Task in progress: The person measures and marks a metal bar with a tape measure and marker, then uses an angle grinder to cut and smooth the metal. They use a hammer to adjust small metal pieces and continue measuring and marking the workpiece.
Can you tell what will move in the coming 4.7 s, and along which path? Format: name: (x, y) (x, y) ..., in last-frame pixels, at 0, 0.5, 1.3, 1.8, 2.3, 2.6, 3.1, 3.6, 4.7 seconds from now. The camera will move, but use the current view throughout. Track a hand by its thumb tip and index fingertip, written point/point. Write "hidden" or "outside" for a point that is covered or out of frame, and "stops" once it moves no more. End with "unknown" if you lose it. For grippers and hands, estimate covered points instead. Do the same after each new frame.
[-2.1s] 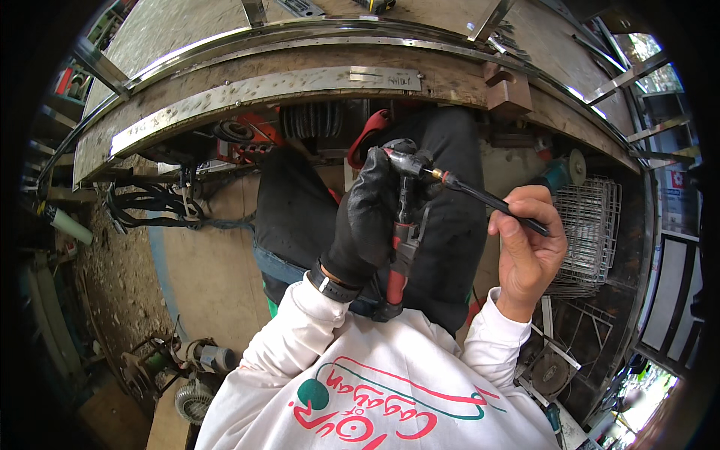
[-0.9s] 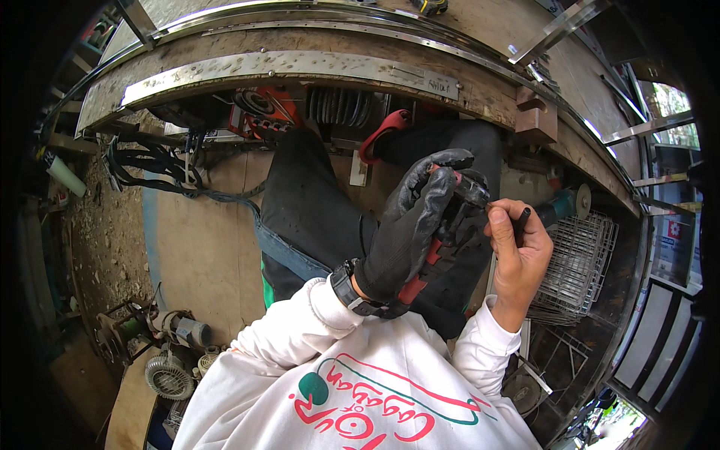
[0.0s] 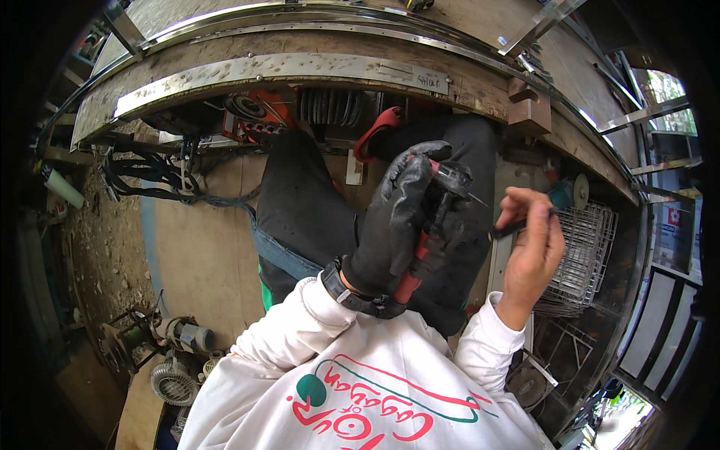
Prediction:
red and black TIG welding torch: (426, 234) (422, 231) (428, 234) (428, 234) (427, 233) (426, 234) (428, 234) (426, 235) (455, 231)
long black torch back cap: (518, 226) (516, 214) (505, 213) (503, 213) (505, 211) (504, 212) (505, 214) (498, 214) (496, 220)
left hand: (416, 168)/(442, 154) (405, 163)/(428, 146) (428, 168)/(443, 154) (428, 168)/(447, 157) (427, 170)/(444, 154) (429, 171)/(444, 153) (432, 180)/(444, 157) (421, 171)/(439, 162) (443, 191)/(458, 184)
right hand: (537, 200)/(512, 192) (562, 224)/(534, 211) (533, 225)/(518, 206) (514, 220)/(508, 213) (509, 222)/(511, 212) (513, 219)/(511, 209) (508, 221)/(510, 213) (507, 220)/(504, 218) (479, 212)/(479, 217)

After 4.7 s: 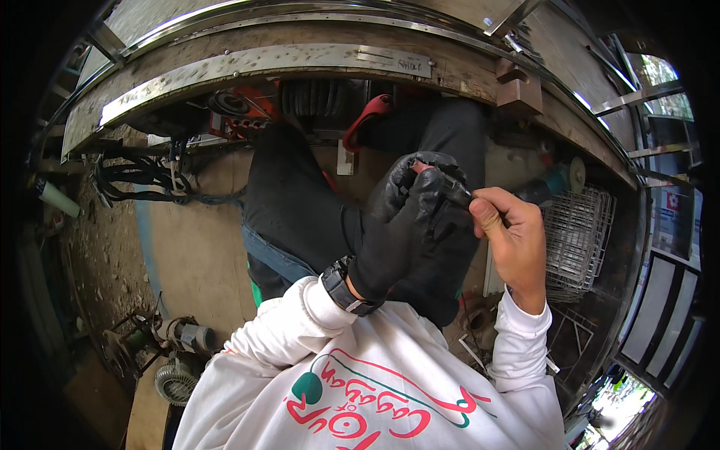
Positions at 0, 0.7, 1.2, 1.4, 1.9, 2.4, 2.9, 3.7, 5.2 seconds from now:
red and black TIG welding torch: (441, 219) (443, 217) (427, 205) (407, 175) (411, 166) (395, 182) (427, 164) (519, 124) (426, 108)
long black torch back cap: (486, 207) (476, 204) (501, 208) (482, 146) (489, 113) (485, 126) (498, 130) (575, 98) (478, 79)
left hand: (427, 178)/(444, 169) (430, 179)/(444, 171) (430, 145)/(444, 133) (385, 97)/(395, 80) (274, 92)/(304, 70) (309, 112)/(317, 101) (325, 88)/(338, 82) (363, 55)/(370, 41) (367, 64)/(371, 51)
right hand: (468, 199)/(468, 204) (468, 197)/(466, 229) (526, 179)/(481, 176) (446, 203)/(417, 163) (430, 177)/(399, 172) (409, 196)/(394, 188) (440, 183)/(419, 160) (537, 119)/(545, 101) (429, 109)/(449, 91)

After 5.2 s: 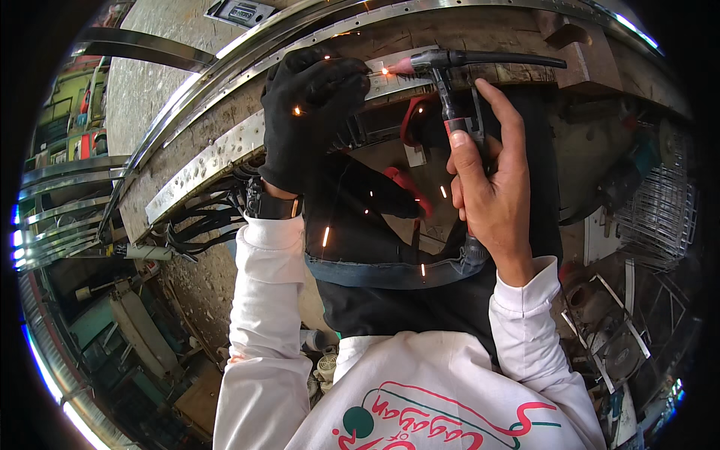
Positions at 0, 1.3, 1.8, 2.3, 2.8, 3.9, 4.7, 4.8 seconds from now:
red and black TIG welding torch: (457, 129) (481, 135) (468, 135) (487, 137) (578, 286) hidden hidden hidden
long black torch back cap: (515, 58) (545, 74) (534, 71) (570, 89) hidden hidden hidden hidden
small steel butt hinge: (375, 70) (367, 84) (323, 83) (327, 158) (328, 204) (450, 334) (459, 366) (461, 354)
left hand: (359, 88)/(356, 69) (362, 110)/(348, 88) (308, 106)/(315, 96) (321, 177)/(325, 165) (322, 229)/(318, 203) (416, 350)/(427, 316) (425, 365)/(442, 340) (425, 358)/(444, 331)
right hand: (460, 135)/(481, 88) (484, 132)/(497, 96) (462, 140)/(487, 94) (489, 135)/(506, 99) (591, 292)/(578, 277) (459, 369)/(457, 357) (458, 378)/(472, 383) (468, 374)/(480, 369)

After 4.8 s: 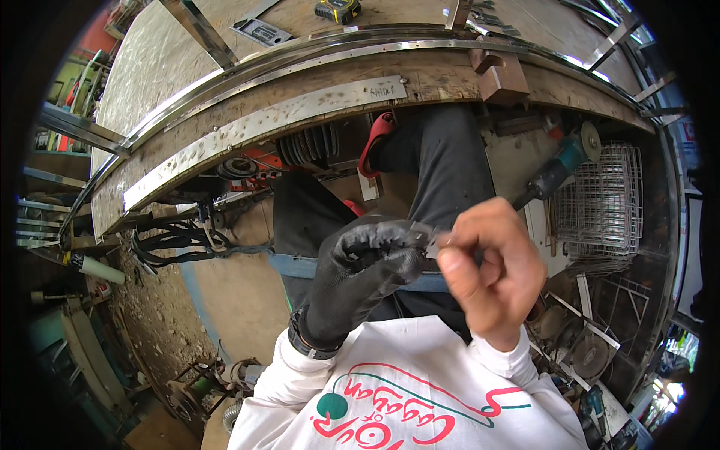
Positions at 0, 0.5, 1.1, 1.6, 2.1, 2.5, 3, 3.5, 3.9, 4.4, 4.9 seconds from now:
small steel butt hinge: (430, 240) (442, 225) (434, 224) (425, 214) (421, 208) (413, 213) (411, 215) (390, 207) (402, 211) (400, 212) (405, 220)
left hand: (401, 259)/(412, 236) (414, 233)/(424, 209) (404, 230)/(416, 218) (390, 214)/(417, 217) (391, 225)/(416, 221) (396, 236)/(406, 223) (394, 222)/(400, 220) (356, 205)/(381, 213) (383, 216)/(401, 214) (387, 217)/(396, 211) (397, 227)/(403, 219)
right hand: (440, 252)/(448, 236) (457, 226)/(448, 225) (451, 223)/(444, 228) (442, 230)/(435, 222) (429, 239)/(438, 233) (430, 242)/(435, 238) (431, 242)/(433, 243) (416, 230)/(414, 218) (430, 231)/(430, 210) (429, 241)/(432, 232) (424, 247)/(429, 240)

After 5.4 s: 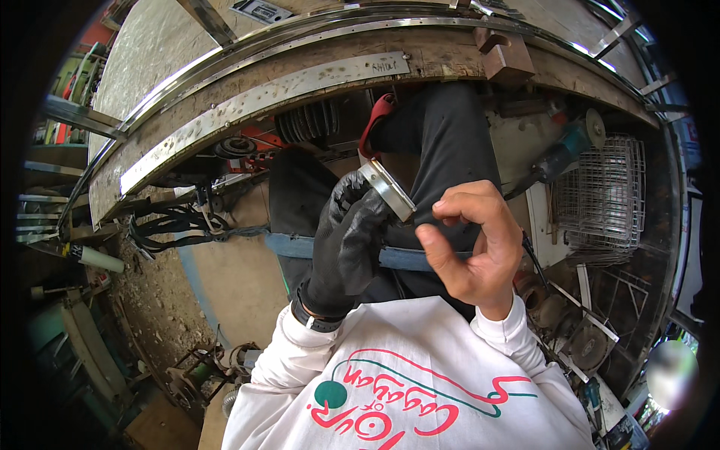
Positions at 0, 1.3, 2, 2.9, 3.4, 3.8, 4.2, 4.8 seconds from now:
small steel butt hinge: (388, 189) (427, 215) hidden hidden hidden hidden hidden hidden
left hand: (378, 208)/(387, 187) (400, 225)/(399, 209) (360, 235)/(361, 224) (462, 142)/(456, 144) (449, 134)/(442, 135) (432, 126)/(425, 126) (417, 123)/(409, 122) (361, 169)/(355, 167)
right hand: (423, 225)/(440, 210) (440, 230)/(437, 220) (527, 221)/(485, 191) (320, 252)/(320, 241) (323, 256)/(326, 248) (322, 251)/(325, 244) (322, 255)/(324, 247) (342, 264)/(340, 256)

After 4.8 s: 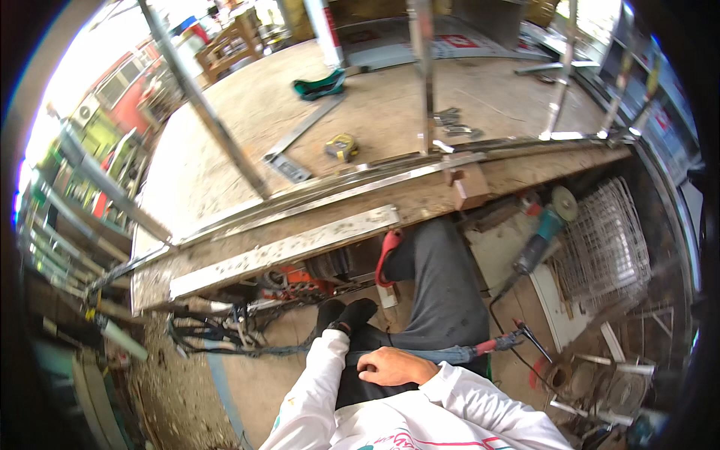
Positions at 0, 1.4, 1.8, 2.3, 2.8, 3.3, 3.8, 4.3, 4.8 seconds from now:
yellow and black tape measure: (341, 147) (341, 147) (341, 147) (341, 147) (341, 147) (314, 137) (375, 258) (350, 273) (392, 239)
long narrow perforated steel strip: (315, 204) (315, 204) (315, 204) (315, 204) (315, 204) (315, 204) (371, 185) (368, 187) (377, 180)
left hand: (375, 299)/(371, 297) outside outside (392, 334)/(403, 319) (336, 158)/(325, 131) (329, 136)/(321, 136) (368, 251)/(372, 236) (341, 286)/(351, 257) (406, 248)/(396, 215)
right hand: (364, 375)/(362, 370) (590, 392)/(579, 392) (442, 363)/(441, 354) (419, 340)/(422, 337) (421, 338)/(425, 336) (426, 291)/(429, 288) (408, 180)/(406, 173) (415, 173)/(410, 168) (411, 227)/(410, 224)

